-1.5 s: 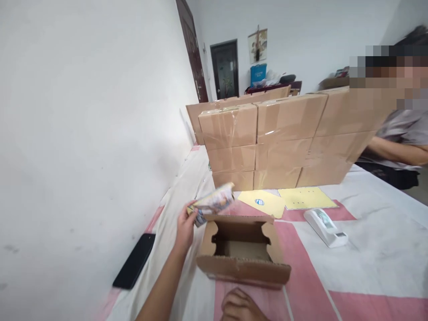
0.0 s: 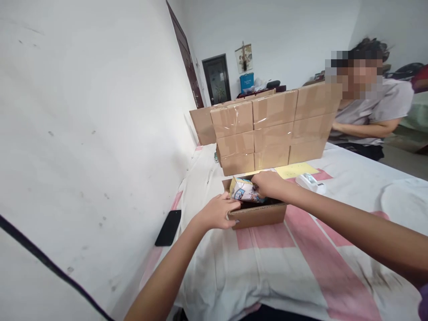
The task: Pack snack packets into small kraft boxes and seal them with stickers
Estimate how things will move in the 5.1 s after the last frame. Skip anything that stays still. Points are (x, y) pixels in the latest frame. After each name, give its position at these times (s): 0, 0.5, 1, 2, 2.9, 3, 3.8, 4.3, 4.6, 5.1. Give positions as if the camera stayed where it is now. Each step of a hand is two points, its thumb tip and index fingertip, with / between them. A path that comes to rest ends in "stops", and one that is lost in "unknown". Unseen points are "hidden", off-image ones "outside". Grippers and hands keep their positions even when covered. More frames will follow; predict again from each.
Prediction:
small kraft box: (257, 206) (255, 205) (253, 203) (254, 201) (254, 200) (253, 201) (251, 198) (250, 198) (256, 200) (264, 203)
colorful snack packet with yellow edges: (245, 190) (244, 204) hidden hidden hidden hidden hidden hidden hidden hidden
strip of clear tape: hidden hidden hidden hidden hidden hidden hidden hidden (323, 191) (298, 187)
left hand: (237, 222)/(238, 216) (231, 213)/(235, 204) (231, 200)/(223, 185) (263, 207)/(259, 189) (264, 208)/(260, 190) (264, 208)/(260, 190) (266, 208)/(260, 189) (266, 207)/(260, 190) (274, 206)/(262, 189) (274, 217)/(266, 199)
right hand: (262, 190)/(257, 188) (259, 197)/(251, 199) (284, 194)/(277, 186) (317, 172)/(319, 172) (319, 177)/(316, 178) (320, 178)/(317, 180) (319, 182)/(320, 187) (322, 189)/(325, 193) (323, 184)/(325, 189) (298, 182)/(303, 187)

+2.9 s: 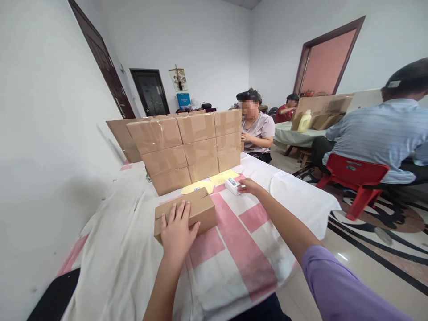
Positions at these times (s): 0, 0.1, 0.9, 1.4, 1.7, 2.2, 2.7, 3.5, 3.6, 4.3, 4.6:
small kraft box: (189, 215) (188, 216) (187, 212) (186, 213) (189, 214) (193, 216) (194, 227) (194, 227) (194, 228) (199, 230) (200, 229)
strip of clear tape: hidden hidden hidden hidden (237, 191) (211, 195) (191, 210) (187, 219) (188, 219) (190, 218) (194, 217)
left hand: (194, 221)/(189, 203) (194, 221)/(189, 203) (195, 220)/(189, 202) (196, 219)/(189, 203) (201, 216)/(191, 202) (201, 227)/(194, 211) (199, 235)/(194, 219) (204, 232)/(199, 220) (204, 232)/(199, 220) (195, 222)/(196, 215) (194, 224)/(196, 213)
right hand: (237, 179)/(237, 181) (238, 181)/(237, 182) (238, 183)/(239, 187) (240, 188)/(242, 191) (238, 185)/(240, 189) (215, 189)/(219, 192) (197, 210)/(205, 208) (195, 217)/(199, 215) (196, 217)/(200, 216) (198, 217)/(205, 216) (201, 220)/(213, 211)

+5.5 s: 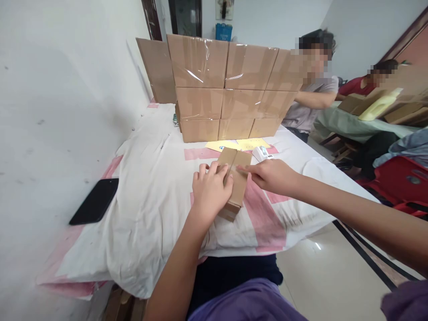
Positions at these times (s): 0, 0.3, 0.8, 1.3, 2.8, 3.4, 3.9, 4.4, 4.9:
small kraft box: (232, 182) (236, 181) (229, 177) (211, 170) (211, 170) (211, 170) (219, 171) (215, 175) (217, 175)
small blue and white sticker: hidden hidden hidden (231, 136) hidden (229, 135) (241, 143) (245, 155) (244, 157)
strip of clear tape: (236, 169) (240, 172) (215, 168) stops
left hand: (230, 176)/(229, 168) (230, 177)/(230, 169) (219, 171)/(223, 160) (173, 146)/(186, 152) (185, 156)/(190, 161) (162, 141)/(168, 146) (215, 162)/(216, 165) (216, 159)/(216, 165) (216, 159)/(216, 164)
right hand: (255, 177)/(241, 172) (262, 183)/(246, 177) (258, 163)/(248, 151) (234, 148)/(232, 147) (224, 146)/(222, 148) (231, 135)/(230, 135) (244, 141)/(245, 145) (249, 155)/(249, 157) (247, 158)/(246, 160)

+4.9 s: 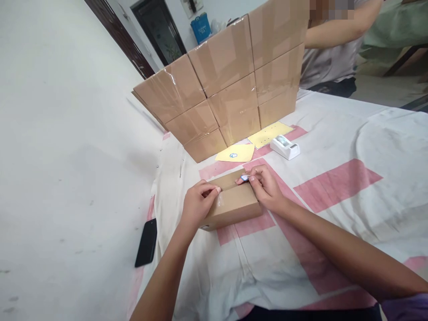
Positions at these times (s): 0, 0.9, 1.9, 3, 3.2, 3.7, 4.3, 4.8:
small kraft box: (229, 199) (227, 202) (223, 201) (224, 201) (225, 201) (226, 204) (232, 206) (331, 200)
small blue and white sticker: (245, 178) (250, 180) (258, 191) (259, 191) (257, 191) hidden hidden hidden
left hand: (217, 188)/(221, 192) (221, 189)/(213, 185) (223, 186)/(216, 183) (222, 186)/(216, 183) (221, 186)/(216, 183) (213, 183)/(212, 179) (229, 217)/(235, 201) (321, 215)/(349, 189)
right hand: (250, 177)/(251, 178) (253, 176)/(252, 179) (255, 191)/(255, 183) (260, 192)/(254, 192) (260, 193)/(251, 192) (260, 197)/(252, 168) (271, 235)/(260, 168) (379, 237)/outside

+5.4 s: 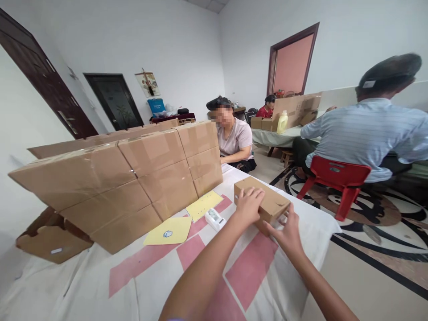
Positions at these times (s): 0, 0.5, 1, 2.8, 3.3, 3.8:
small kraft box: (262, 203) (247, 178) (241, 180) hidden hidden hidden
small kraft box: (52, 239) (52, 239) (52, 239) outside outside outside
left hand: (259, 210)/(266, 194) (250, 179)/(249, 171) (173, 234)/(181, 229) outside unknown
right hand: (265, 222)/(292, 203) (257, 215)/(268, 197) (258, 219)/(257, 219) (10, 285)/(7, 263) outside outside

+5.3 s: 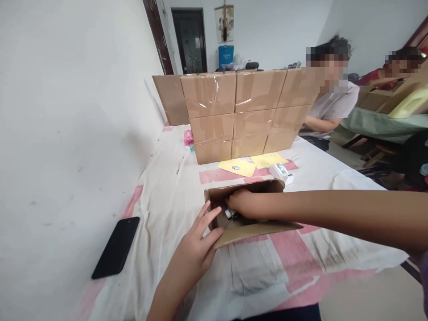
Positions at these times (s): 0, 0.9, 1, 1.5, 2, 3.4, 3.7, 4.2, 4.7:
small kraft box: (249, 217) (249, 211) (249, 211) (243, 212) (243, 213) (242, 209) stops
left hand: (211, 237)/(225, 233) (234, 233)/(236, 223) (235, 230)/(236, 220) (221, 209)/(224, 195) (218, 208)/(231, 200) (238, 219)/(229, 200) (238, 219)/(230, 201) (239, 220)/(230, 201) (234, 218)/(229, 201)

